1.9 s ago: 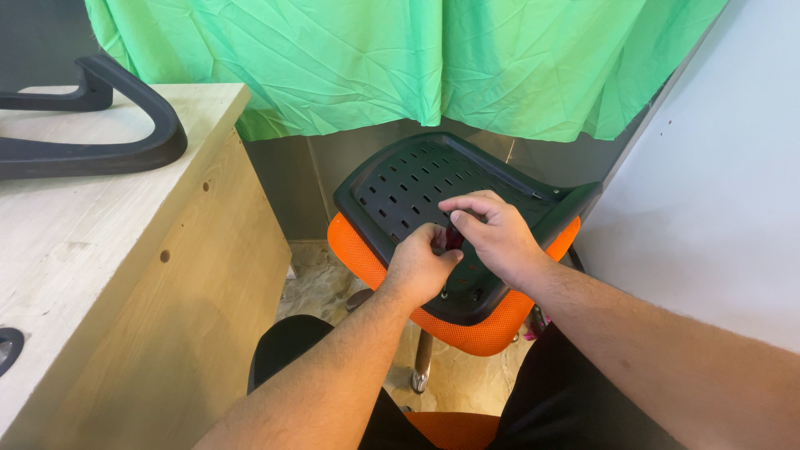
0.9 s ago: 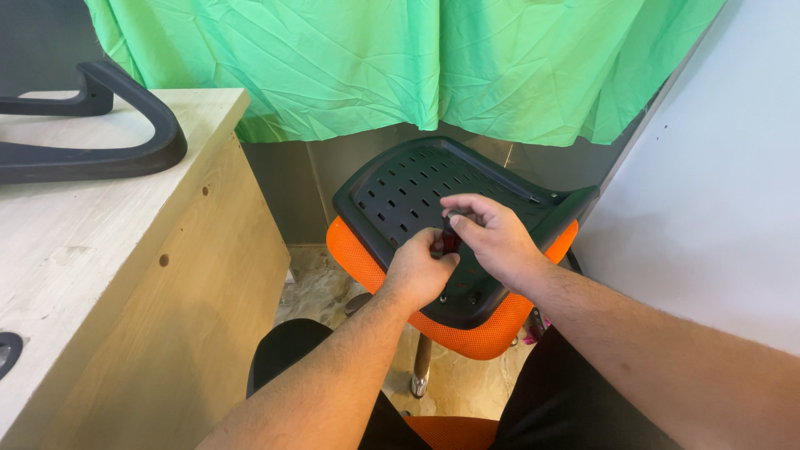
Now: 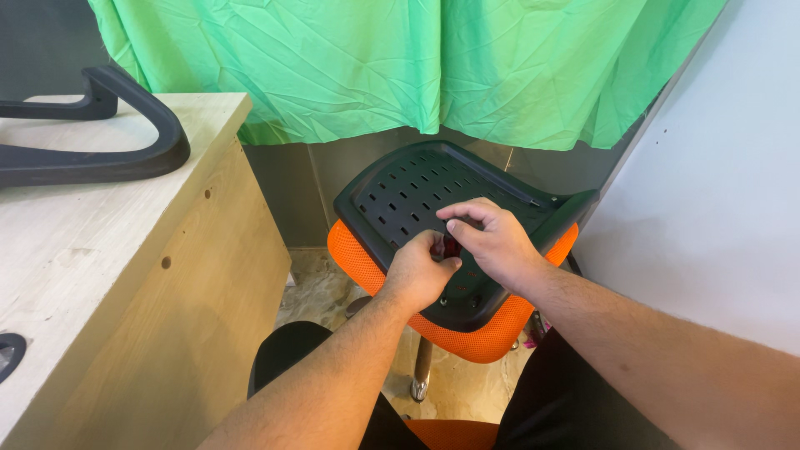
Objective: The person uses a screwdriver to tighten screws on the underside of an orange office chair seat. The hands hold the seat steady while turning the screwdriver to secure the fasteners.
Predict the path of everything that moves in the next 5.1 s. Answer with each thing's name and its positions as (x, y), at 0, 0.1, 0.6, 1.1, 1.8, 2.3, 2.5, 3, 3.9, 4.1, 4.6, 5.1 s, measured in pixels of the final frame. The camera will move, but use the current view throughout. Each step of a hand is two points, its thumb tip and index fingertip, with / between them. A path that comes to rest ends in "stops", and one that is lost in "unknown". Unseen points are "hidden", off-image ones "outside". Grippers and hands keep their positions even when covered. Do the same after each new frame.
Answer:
left hand: (457, 264)/(445, 255) (456, 257)/(452, 247) (456, 262)/(442, 255) (451, 255)/(449, 242) (456, 261)/(445, 251) (457, 259)/(451, 249) (455, 261)/(443, 253) (460, 263)/(443, 251) (444, 302)/(443, 289) (443, 305)/(446, 282) (458, 277)/(449, 259) (459, 254)/(448, 242)

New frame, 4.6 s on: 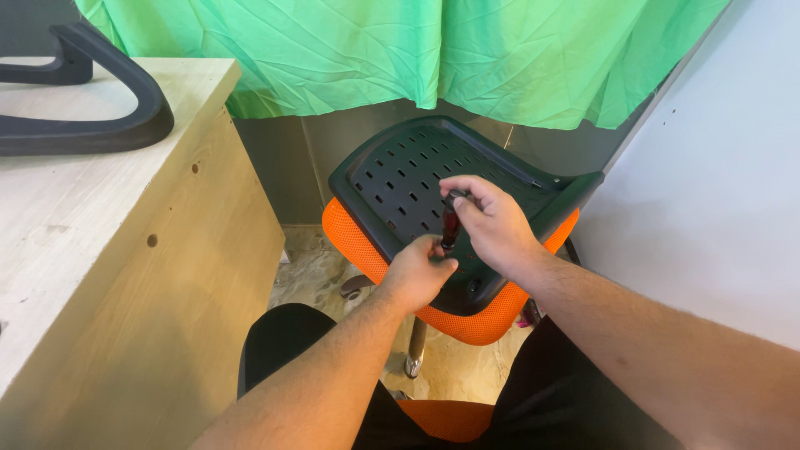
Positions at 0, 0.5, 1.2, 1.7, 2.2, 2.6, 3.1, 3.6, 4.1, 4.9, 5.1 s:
left hand: (455, 264)/(446, 246) (457, 242)/(445, 228) (461, 240)/(453, 224) (460, 242)/(450, 229) (457, 236)/(454, 220) (460, 243)/(452, 229) (460, 241)/(452, 227) (459, 236)/(454, 224) (461, 233)/(455, 225) (458, 220)/(460, 210) (455, 232)/(446, 215)

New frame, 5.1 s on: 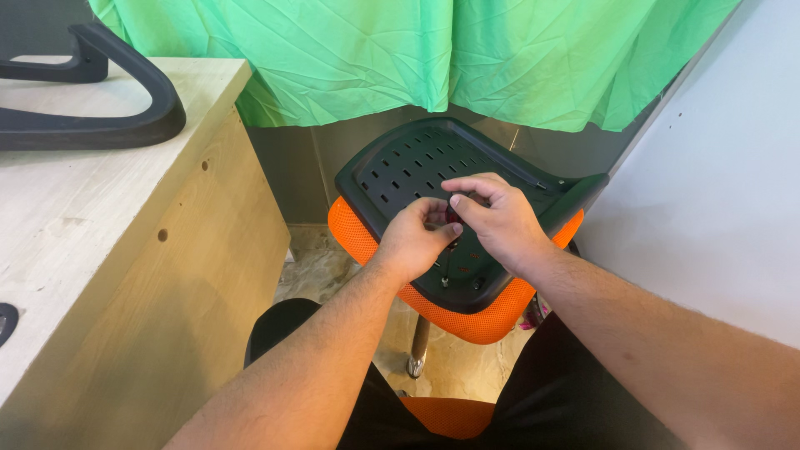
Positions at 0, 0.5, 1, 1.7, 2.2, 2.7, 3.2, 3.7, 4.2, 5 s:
left hand: (458, 229)/(449, 213) (455, 235)/(447, 224) (453, 227)/(459, 212) (457, 222)/(458, 210) (457, 229)/(456, 216) (464, 221)/(463, 204) (461, 237)/(451, 223) (464, 242)/(446, 228) (443, 284)/(448, 272) (443, 283)/(441, 277)

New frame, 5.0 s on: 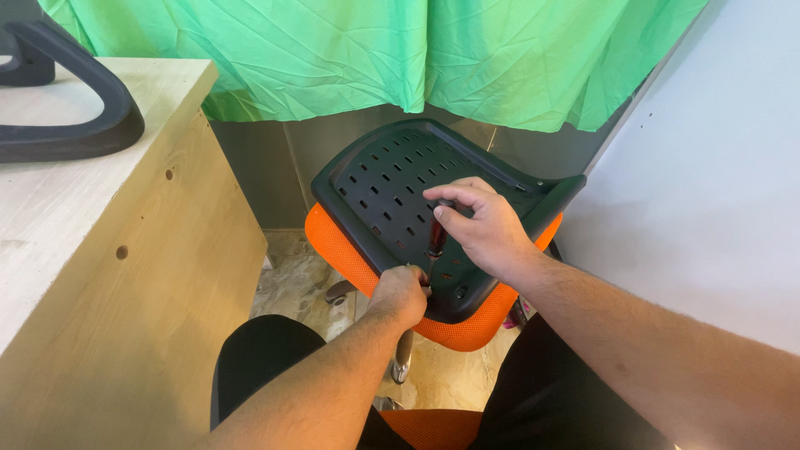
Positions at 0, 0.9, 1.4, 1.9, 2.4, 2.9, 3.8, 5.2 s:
right hand: (441, 213)/(430, 198) (444, 217)/(432, 180) (437, 226)/(428, 190) (440, 229)/(433, 190) (443, 231)/(442, 184) (440, 225)/(429, 181) (451, 229)/(452, 192) (432, 227)/(427, 193)

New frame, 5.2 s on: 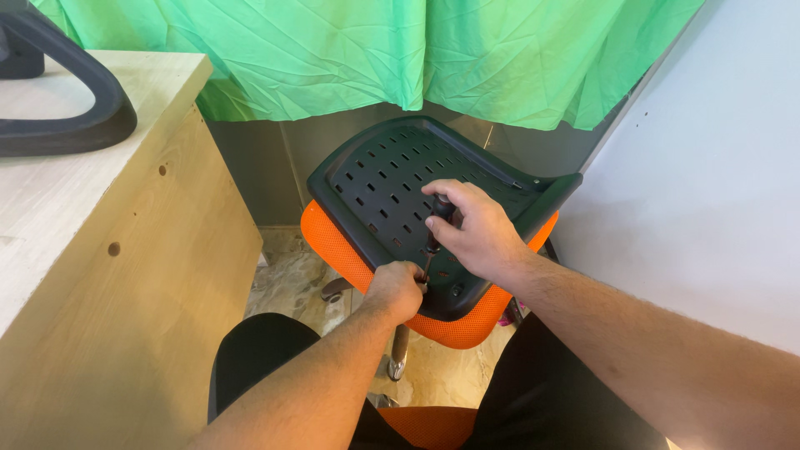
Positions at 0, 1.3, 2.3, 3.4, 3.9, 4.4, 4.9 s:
right hand: (431, 224)/(426, 189) (440, 215)/(426, 185) (440, 216)/(432, 184) (438, 218)/(430, 183) (436, 215)/(422, 174) (434, 226)/(423, 183) (430, 227)/(420, 184)

